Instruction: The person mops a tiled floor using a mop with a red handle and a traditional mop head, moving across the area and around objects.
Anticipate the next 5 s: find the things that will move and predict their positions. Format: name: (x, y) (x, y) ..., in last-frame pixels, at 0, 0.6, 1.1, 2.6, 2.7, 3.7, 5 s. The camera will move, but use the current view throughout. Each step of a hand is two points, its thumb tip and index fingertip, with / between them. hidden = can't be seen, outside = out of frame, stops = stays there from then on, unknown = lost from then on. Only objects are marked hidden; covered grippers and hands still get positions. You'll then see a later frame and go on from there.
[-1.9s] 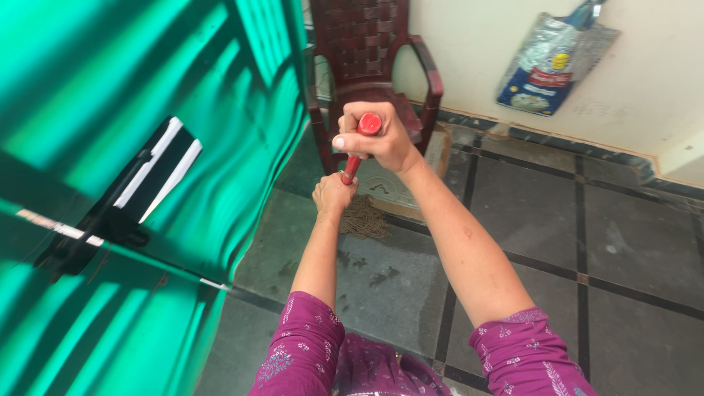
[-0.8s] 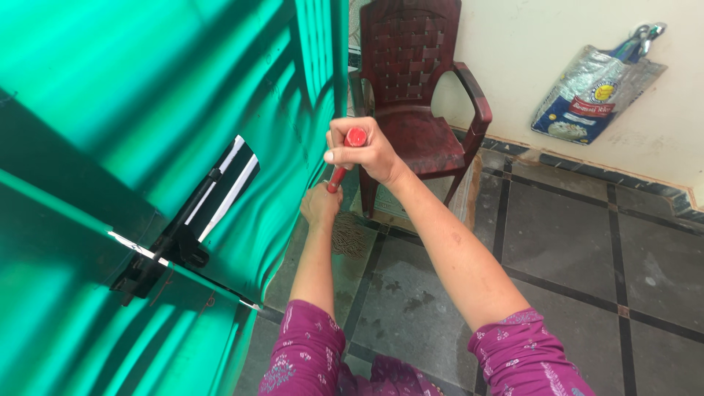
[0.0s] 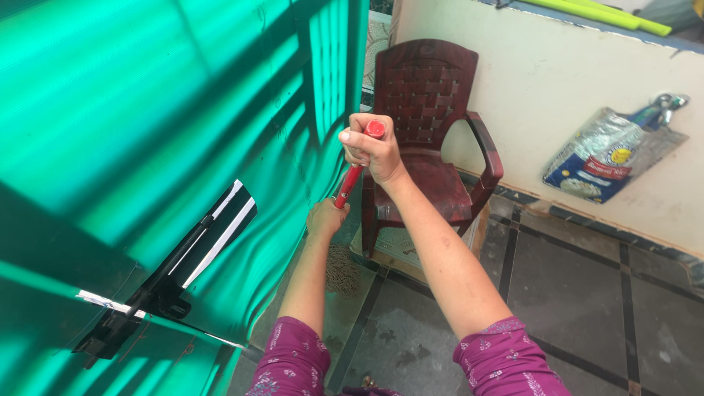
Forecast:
red-handled string mop: (340, 204) (335, 180) (304, 167) (329, 116) (331, 111) (331, 129) (340, 182)
left hand: (348, 205)/(339, 206) (342, 186)/(337, 190) (324, 190)/(311, 185) (348, 133)/(344, 134) (349, 128)/(344, 132) (348, 146)/(345, 134) (354, 190)/(350, 187)
right hand: (345, 133)/(370, 146) (335, 95)/(345, 106) (280, 63)/(303, 79) (308, 48)/(324, 57) (312, 30)/(328, 45) (301, 87)/(318, 100) (343, 106)/(360, 132)

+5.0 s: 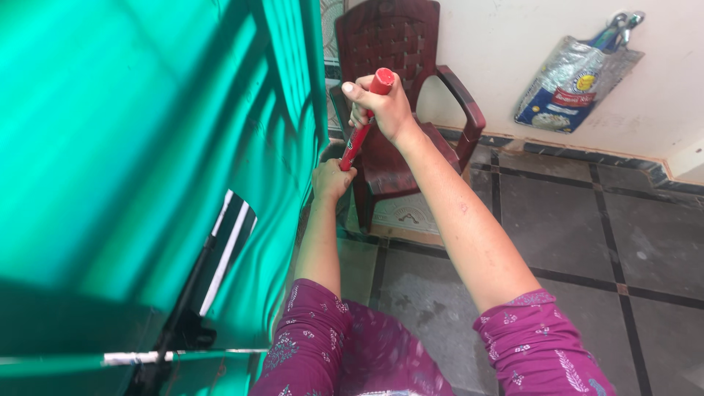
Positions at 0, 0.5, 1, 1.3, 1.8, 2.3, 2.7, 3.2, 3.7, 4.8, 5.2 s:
red-handled string mop: (345, 166) (436, 208) (554, 244) (596, 269) (629, 259) (647, 245) (681, 244) outside outside (644, 280) (671, 284)
left hand: (354, 170)/(348, 169) (439, 208)/(430, 205) (550, 244)/(541, 241) (595, 272)/(580, 265) (610, 263)/(601, 259) (622, 253)/(613, 250) (645, 248)/(635, 242) (683, 263)/(667, 253) (679, 277)/(664, 268) (609, 269)/(595, 268) (632, 267)/(612, 266)
right hand: (347, 87)/(368, 112) (457, 134)/(476, 154) (581, 182)/(599, 208) (618, 211)/(629, 234) (699, 188)/outside outside outside outside outside outside outside

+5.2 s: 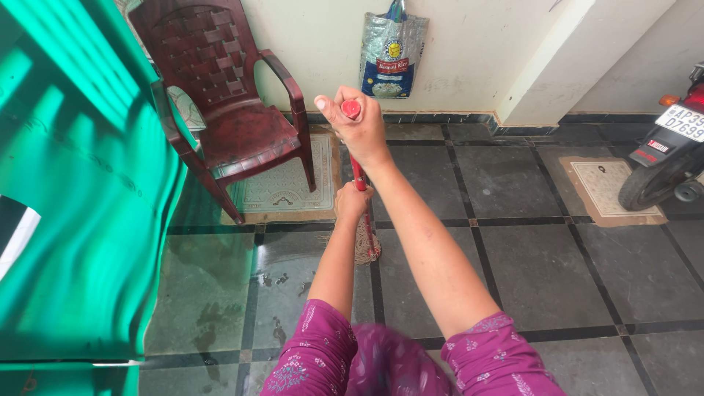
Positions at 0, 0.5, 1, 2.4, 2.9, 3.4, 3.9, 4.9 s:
red-handled string mop: (360, 186) (400, 192) (420, 191) (375, 202) (368, 205) (312, 221) (306, 220) (245, 220)
left hand: (371, 187)/(366, 191) (404, 192)/(394, 194) (413, 195)/(404, 193) (374, 200)/(361, 199) (364, 207)/(355, 204) (319, 218)/(310, 215) (314, 219)/(307, 214) (266, 216)/(259, 210)
right hand: (319, 99)/(343, 122) (401, 93)/(419, 114) (458, 81)/(471, 108) (398, 145)/(411, 161) (392, 100)/(412, 121) (310, 190)/(329, 201) (293, 134)/(320, 150) (201, 145)/(234, 151)

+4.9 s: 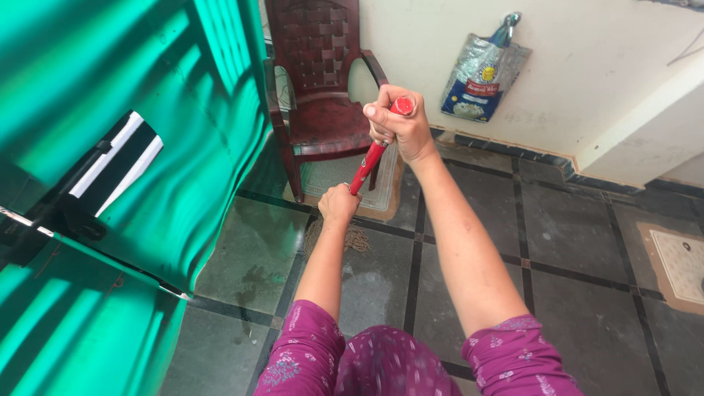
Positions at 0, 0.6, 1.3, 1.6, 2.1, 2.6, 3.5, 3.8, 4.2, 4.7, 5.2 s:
red-handled string mop: (353, 190) (326, 174) (330, 166) (337, 166) (337, 168) (298, 175) (224, 164) (200, 166) (176, 188) (164, 188) (167, 203)
left hand: (358, 196)/(352, 189) (338, 184)/(331, 182) (341, 177)/(333, 175) (345, 176)/(337, 174) (347, 178)/(340, 174) (317, 186)/(311, 182) (257, 178)/(253, 175) (235, 177)/(231, 174) (207, 190)/(199, 187) (202, 197)/(197, 195) (208, 208)/(201, 205)
right hand: (366, 109)/(388, 121) (314, 73)/(340, 87) (321, 64)/(346, 77) (334, 64)/(356, 76) (341, 61)/(364, 81) (279, 52)/(305, 76) (172, 29)/(205, 53) (128, 82)/(159, 97) (85, 188)/(128, 184) (89, 159)/(129, 160) (98, 115)/(141, 122)

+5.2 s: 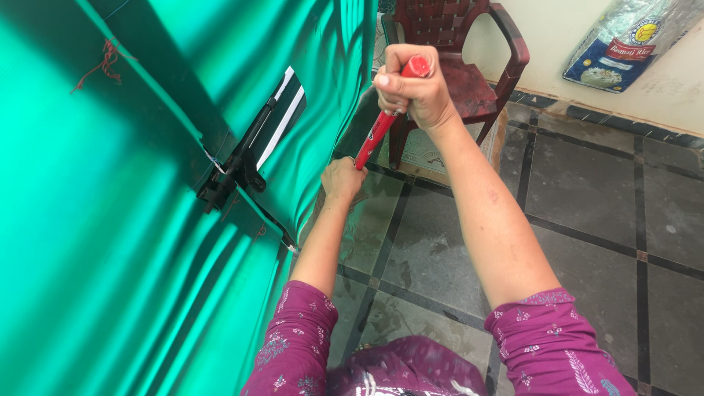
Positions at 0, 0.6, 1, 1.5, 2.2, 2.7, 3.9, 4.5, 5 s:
red-handled string mop: (359, 164) (442, 171) (473, 166) (474, 169) (469, 168) (445, 169) (442, 170) (504, 179) (574, 198)
left hand: (363, 170)/(355, 166) (429, 176)/(421, 169) (482, 167)/(458, 164) (468, 172)/(458, 167) (465, 171)/(455, 167) (443, 170)/(434, 168) (450, 164)/(429, 166) (507, 174)/(484, 174) (562, 204)/(556, 201)
right hand: (378, 80)/(406, 88) (587, 47)/(593, 79) (518, 111)/(525, 124) (523, 123)/(544, 141) (515, 120)/(533, 136) (470, 121)/(488, 137) (466, 132)/(481, 146) (554, 137)/(570, 158) (622, 161)/(635, 183)

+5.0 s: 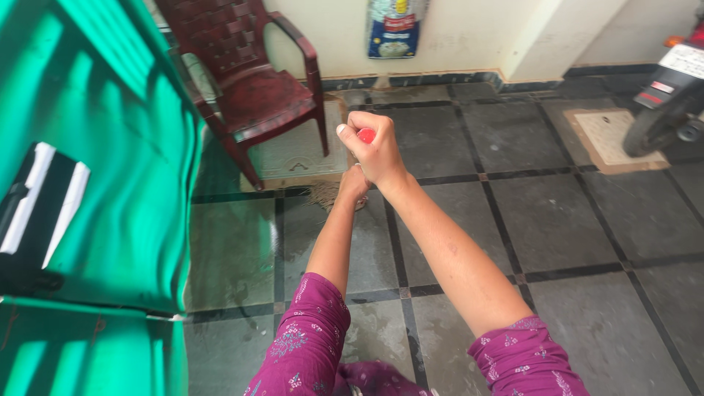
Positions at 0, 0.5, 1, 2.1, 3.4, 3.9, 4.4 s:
red-handled string mop: (361, 165) (422, 169) (446, 155) (478, 153) (461, 158) (498, 155) (522, 145)
left hand: (374, 170)/(372, 169) (443, 174)/(419, 182) (444, 165)/(439, 166) (472, 165)/(464, 163) (455, 166)/(451, 165) (483, 163)/(478, 163) (522, 150)/(497, 151)
right hand: (340, 129)/(360, 143) (408, 64)/(425, 95) (457, 49)/(475, 73) (512, 50)/(525, 72) (473, 55)/(490, 75) (555, 45)/(567, 67) (591, 39)/(601, 63)

